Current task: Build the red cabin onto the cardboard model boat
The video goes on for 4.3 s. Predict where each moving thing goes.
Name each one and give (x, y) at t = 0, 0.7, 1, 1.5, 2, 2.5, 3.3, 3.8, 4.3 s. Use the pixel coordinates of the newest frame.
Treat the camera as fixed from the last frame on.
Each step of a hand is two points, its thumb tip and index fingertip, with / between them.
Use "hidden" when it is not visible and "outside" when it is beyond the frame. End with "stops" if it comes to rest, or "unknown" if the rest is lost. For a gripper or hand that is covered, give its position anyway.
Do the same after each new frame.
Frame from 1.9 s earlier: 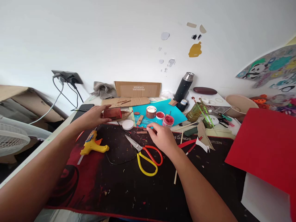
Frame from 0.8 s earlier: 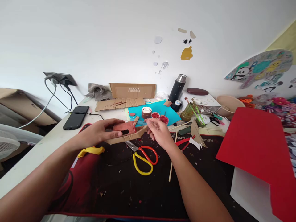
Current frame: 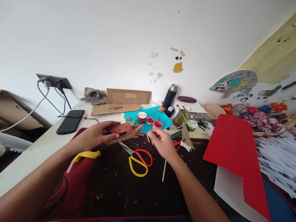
cardboard model boat with red cabin: (122, 133) (131, 133) (132, 134) (132, 140) (130, 144) (132, 145) (135, 147) (135, 149) (137, 148)
short pale wooden stick: (148, 138) (148, 138) (148, 138) (150, 135) (147, 136) (147, 136) (145, 122) (149, 124) (150, 126)
scissors with red and yellow handles: (136, 157) (126, 161) (118, 162) stops
left hand: (121, 134)/(121, 125) (130, 136)/(131, 125) (133, 136)/(132, 126) (130, 143)/(132, 132) (125, 148)/(131, 135) (123, 146)/(136, 136) (124, 141)/(141, 138) (126, 141)/(140, 140) (134, 138)/(147, 134)
right hand: (147, 132)/(147, 136) (129, 170)/(134, 158) (122, 167)/(127, 161) (152, 140)/(151, 140) (149, 140)/(150, 140) (150, 139)/(149, 140) (144, 124)/(145, 126) (148, 125)/(149, 128) (148, 126)/(149, 129)

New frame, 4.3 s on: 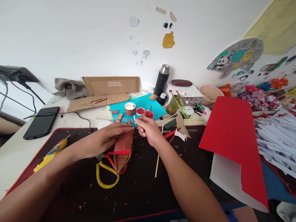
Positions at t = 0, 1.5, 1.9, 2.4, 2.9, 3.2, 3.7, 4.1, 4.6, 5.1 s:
cardboard model boat with red cabin: (123, 146) (117, 127) (117, 128) (118, 131) (117, 137) (118, 139) (113, 129) (113, 122) (119, 121) (119, 121)
short pale wooden stick: (135, 120) (126, 123) (125, 124) (137, 116) (136, 118) (134, 119) (137, 117) (130, 120) (126, 124) (127, 124)
left hand: (118, 135)/(134, 129) (114, 136)/(112, 116) (115, 136)/(112, 116) (123, 138)/(114, 115) (116, 146)/(119, 121) (105, 137)/(125, 128) (111, 134)/(113, 118) (114, 123)/(113, 116) (126, 129)/(113, 120) (127, 130)/(111, 118)
right hand: (134, 120)/(137, 122) (124, 126)/(128, 128) (122, 127)/(126, 130) (136, 117)/(137, 120) (135, 118)/(137, 121) (134, 119)/(136, 121) (136, 117)/(138, 119) (130, 121)/(133, 124) (124, 125)/(129, 128) (125, 126)/(128, 129)

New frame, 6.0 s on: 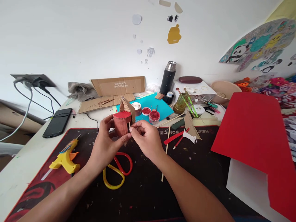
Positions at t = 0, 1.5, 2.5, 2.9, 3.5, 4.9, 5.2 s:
cardboard model boat with red cabin: (124, 121) (123, 122) (122, 122) (123, 125) (120, 130) (120, 123) (121, 124)
left hand: (132, 132)/(117, 117) (132, 134)/(115, 117) (128, 132)/(116, 117) (126, 130)/(117, 115) (119, 131)/(118, 116) (124, 134)/(113, 112) (125, 136)/(113, 113)

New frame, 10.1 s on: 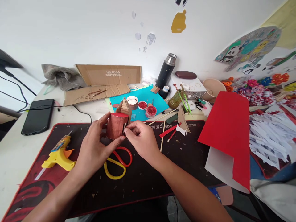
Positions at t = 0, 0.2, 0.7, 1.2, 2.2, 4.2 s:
short pale wooden stick: (124, 128) (125, 127) (124, 128) (135, 127) (140, 132) (122, 133)
left hand: (123, 135)/(110, 112) (123, 135)/(110, 112) (123, 135)/(109, 112) (113, 128)/(111, 112) (110, 128)/(112, 115) unknown
right hand: (126, 129)/(126, 132) (126, 129)/(126, 132) (125, 129)/(126, 132) (133, 127)/(137, 131) (140, 131)/(143, 136) (119, 133)/(126, 136)

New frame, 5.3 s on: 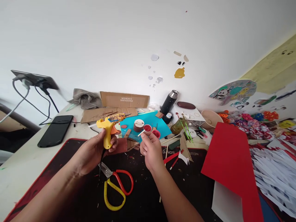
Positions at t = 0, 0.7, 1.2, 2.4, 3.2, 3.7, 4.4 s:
short pale wooden stick: (141, 133) (146, 126) stops
yellow hot glue gun: (109, 126) (119, 133) stops
left hand: (109, 128)/(114, 135) (115, 136)/(119, 146) stops
right hand: (141, 132)/(143, 136) (147, 125)/(148, 130) stops

